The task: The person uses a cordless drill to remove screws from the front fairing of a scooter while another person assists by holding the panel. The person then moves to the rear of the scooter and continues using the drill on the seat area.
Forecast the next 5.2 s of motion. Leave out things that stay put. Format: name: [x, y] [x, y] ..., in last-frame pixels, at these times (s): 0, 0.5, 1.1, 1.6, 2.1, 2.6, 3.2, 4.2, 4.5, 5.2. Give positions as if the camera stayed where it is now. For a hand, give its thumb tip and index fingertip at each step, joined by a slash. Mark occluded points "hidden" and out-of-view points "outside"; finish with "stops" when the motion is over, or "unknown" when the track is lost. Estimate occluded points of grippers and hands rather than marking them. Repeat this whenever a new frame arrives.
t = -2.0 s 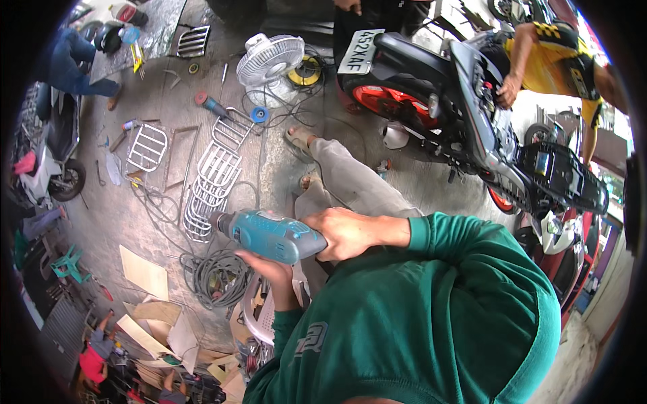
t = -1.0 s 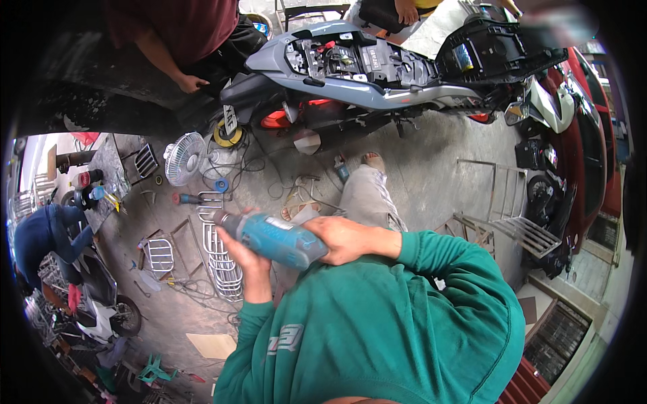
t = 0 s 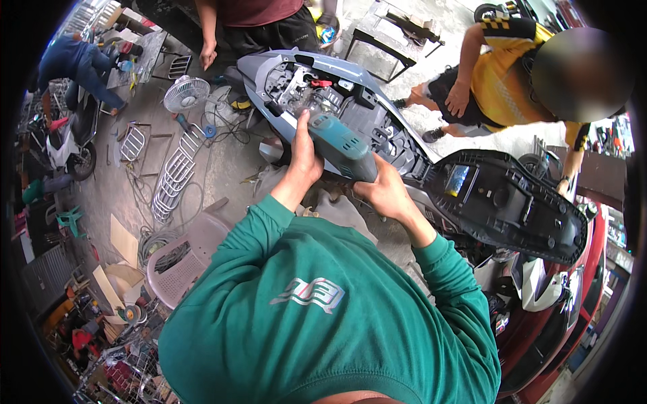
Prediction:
teal power drill: [341, 144] [335, 132] [312, 104] [312, 103] [332, 86] [349, 76] [336, 116] [334, 113] stops
left hand: [300, 112]/[324, 115] [301, 109]/[319, 112] [360, 107]/[350, 99] [350, 108]/[347, 104] [354, 109]/[330, 94] [364, 108]/[346, 79] [364, 125]/[339, 94] [376, 122]/[357, 109] [378, 120]/[358, 107] [381, 127]/[363, 110]
right hand: [357, 185]/[359, 157] [347, 161]/[350, 141] [349, 135]/[346, 113] [351, 135]/[349, 111] [384, 80]/[367, 77] [390, 87]/[387, 96] [388, 141]/[362, 114] [370, 164]/[364, 135] [368, 160]/[368, 137] [373, 162]/[369, 133]

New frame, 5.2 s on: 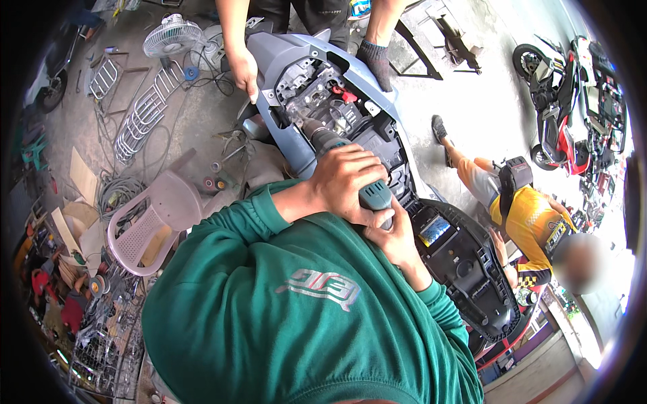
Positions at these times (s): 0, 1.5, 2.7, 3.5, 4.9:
left hand: [389, 213]/[378, 181] [386, 206]/[374, 173] [391, 204]/[383, 182] [383, 201]/[377, 181] [382, 196]/[374, 178]
right hand: [365, 230]/[370, 188] [364, 226]/[372, 177] [368, 224]/[373, 179] [363, 222]/[371, 176] [364, 216]/[370, 161]

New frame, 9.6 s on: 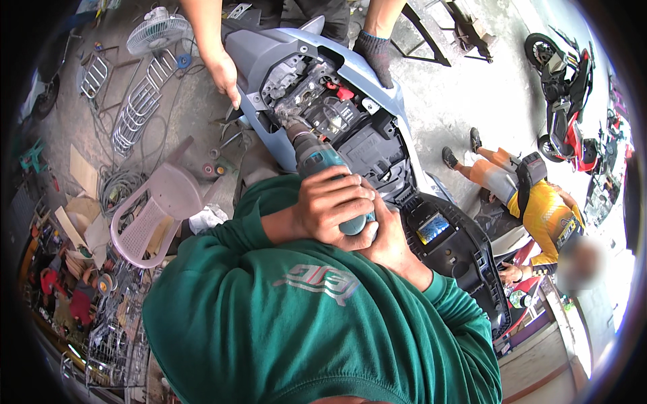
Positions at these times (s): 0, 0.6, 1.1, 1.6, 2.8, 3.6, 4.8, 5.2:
teal power drill: [320, 164] [320, 164] [321, 163] [320, 164] [320, 164] [311, 147] [311, 157] [313, 166]
left hand: [369, 222]/[367, 204] [368, 224]/[364, 205] [369, 223]/[366, 203] [368, 224]/[365, 204] [368, 221]/[363, 206] [343, 197]/[343, 181] [359, 211]/[356, 198] [363, 225]/[361, 211]
right hand: [353, 230]/[363, 174] [354, 231]/[363, 173] [354, 230]/[364, 172] [353, 231]/[363, 172] [357, 229]/[363, 172] [348, 216]/[346, 147] [357, 221]/[356, 160] [361, 227]/[361, 169]

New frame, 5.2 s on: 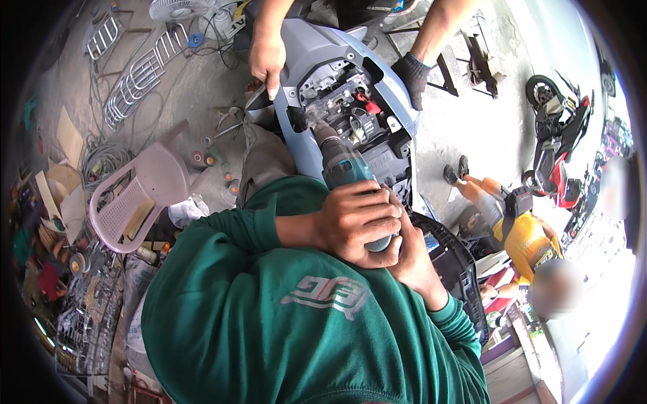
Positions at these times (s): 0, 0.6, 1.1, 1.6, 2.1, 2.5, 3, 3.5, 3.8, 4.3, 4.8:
teal power drill: [348, 174] [386, 225] [379, 226] [367, 197] [369, 235] [360, 238] [353, 243] [345, 243] [367, 251] [383, 253] [387, 257]
left hand: [393, 237]/[393, 224] [410, 283]/[413, 271] [402, 289]/[403, 263] [401, 257]/[399, 234] [326, 155]/[361, 171] [332, 169]/[347, 179] [340, 181]/[349, 192] [321, 184]/[339, 190] [320, 180]/[319, 164] [317, 148]/[321, 132] [295, 122]/[298, 115]
right hand: [384, 239]/[393, 184] [372, 286]/[388, 255] [369, 287]/[387, 246] [368, 262]/[380, 219] [375, 277]/[397, 236] [368, 277]/[386, 241] [357, 281]/[377, 248] [352, 284]/[371, 248] [363, 294]/[387, 252] [370, 303]/[389, 259] [370, 304]/[388, 263]

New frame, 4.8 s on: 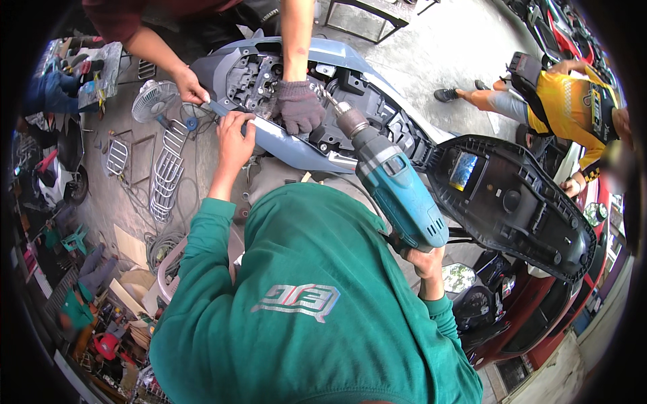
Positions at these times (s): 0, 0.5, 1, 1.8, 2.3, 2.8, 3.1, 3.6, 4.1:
teal power drill: [398, 188] [392, 223] [397, 226] [402, 205] [394, 203] [391, 195] stops
left hand: [251, 123]/[252, 117] [259, 110]/[259, 106] [266, 115]/[262, 105] [266, 106]/[272, 98] [271, 98]/[271, 83] [269, 103]/[274, 87] [271, 97]/[269, 85] [270, 97]/[264, 81] [276, 95]/[263, 91]
right hand: [403, 251]/[412, 198] [384, 280]/[400, 241] [389, 279]/[404, 247] [394, 254]/[399, 233] [390, 253]/[405, 214] [389, 250]/[401, 206] stops

